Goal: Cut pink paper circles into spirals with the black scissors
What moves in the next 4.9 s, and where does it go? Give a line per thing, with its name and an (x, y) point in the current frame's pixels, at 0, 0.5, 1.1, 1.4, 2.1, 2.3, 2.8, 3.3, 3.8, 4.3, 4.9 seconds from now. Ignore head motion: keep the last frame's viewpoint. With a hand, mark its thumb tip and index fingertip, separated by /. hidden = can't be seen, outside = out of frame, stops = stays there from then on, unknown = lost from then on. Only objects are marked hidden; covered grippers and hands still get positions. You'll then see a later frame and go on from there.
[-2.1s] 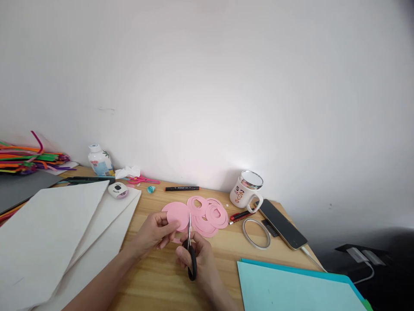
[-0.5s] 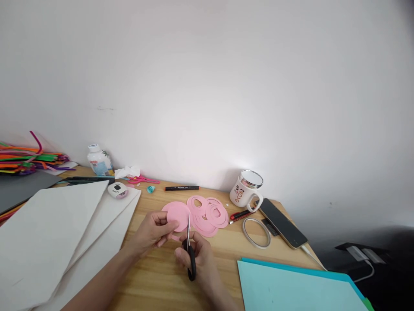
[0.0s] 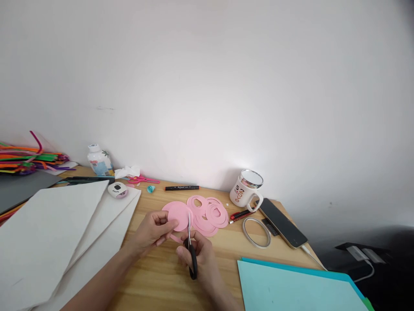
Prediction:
left hand: (180, 221)/(171, 231) (180, 220)/(171, 229) (184, 229)/(178, 241) (184, 227)/(176, 241) (180, 221)/(173, 234) (181, 223)/(171, 237) (181, 223)/(171, 236) (180, 222)/(170, 234) (182, 224)/(173, 238) (182, 226)/(173, 239) (180, 223)/(170, 234)
right hand: (177, 248)/(182, 242) (176, 249)/(180, 245) (171, 257)/(178, 243) (173, 253)/(180, 246) (175, 250)/(180, 246) stops

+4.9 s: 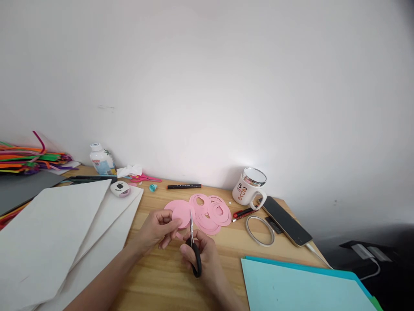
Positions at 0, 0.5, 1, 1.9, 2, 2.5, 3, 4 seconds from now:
left hand: (183, 221)/(173, 232) (184, 224)/(173, 234) (183, 221)/(174, 231) (187, 222)/(180, 239) (188, 224)/(180, 241) (184, 221)/(177, 236) (182, 216)/(176, 232) (184, 222)/(177, 240)

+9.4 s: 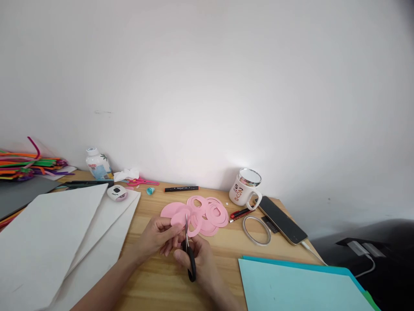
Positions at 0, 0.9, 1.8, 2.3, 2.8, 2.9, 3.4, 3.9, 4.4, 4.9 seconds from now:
black-handled scissors: (188, 249) (188, 249) (189, 249) (187, 250) (188, 250) (188, 250) (189, 249) (189, 249) (188, 249) (196, 242)
pink paper spiral: (186, 222) (186, 223) (186, 223) (187, 225) (187, 227) (187, 227) (189, 228) (189, 228) (187, 230) (199, 226)
left hand: (183, 224)/(179, 242) (181, 222)/(176, 239) (178, 219)/(171, 237) (182, 223)/(174, 243) (182, 226)/(171, 243) (181, 225)/(171, 242) (185, 229)/(175, 248) (182, 225)/(173, 244) (182, 225)/(171, 242) (181, 225)/(170, 242)
right hand: (172, 258)/(177, 246) (172, 255)/(177, 247) (173, 254)/(178, 249) (170, 257)/(177, 251) (170, 259)/(180, 255) (170, 258)/(179, 256) (172, 256)/(180, 251) (172, 255)/(182, 253) (172, 254)/(181, 255) (183, 241)/(188, 248)

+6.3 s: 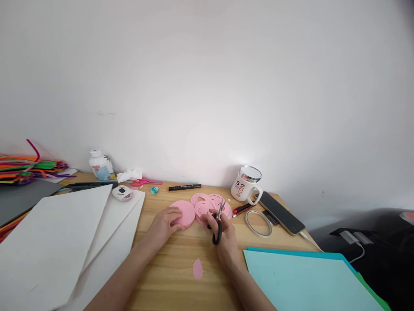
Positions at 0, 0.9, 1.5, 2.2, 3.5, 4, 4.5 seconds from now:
black-handled scissors: (218, 222) (198, 261) (216, 224) (199, 243) (201, 239) stops
pink paper circle: (182, 213) (183, 213) (196, 212) (185, 206) (188, 211) stops
left hand: (183, 228)/(186, 220) (183, 220)/(185, 223) (189, 215)/(186, 220) (189, 214)/(179, 238) (194, 222)/(189, 235) (194, 223)/(189, 235) (194, 225)/(187, 238)
right hand: (209, 216)/(209, 212) (200, 275)/(190, 268) (202, 223)/(205, 217) (188, 253)/(186, 242) (190, 241)/(194, 236) stops

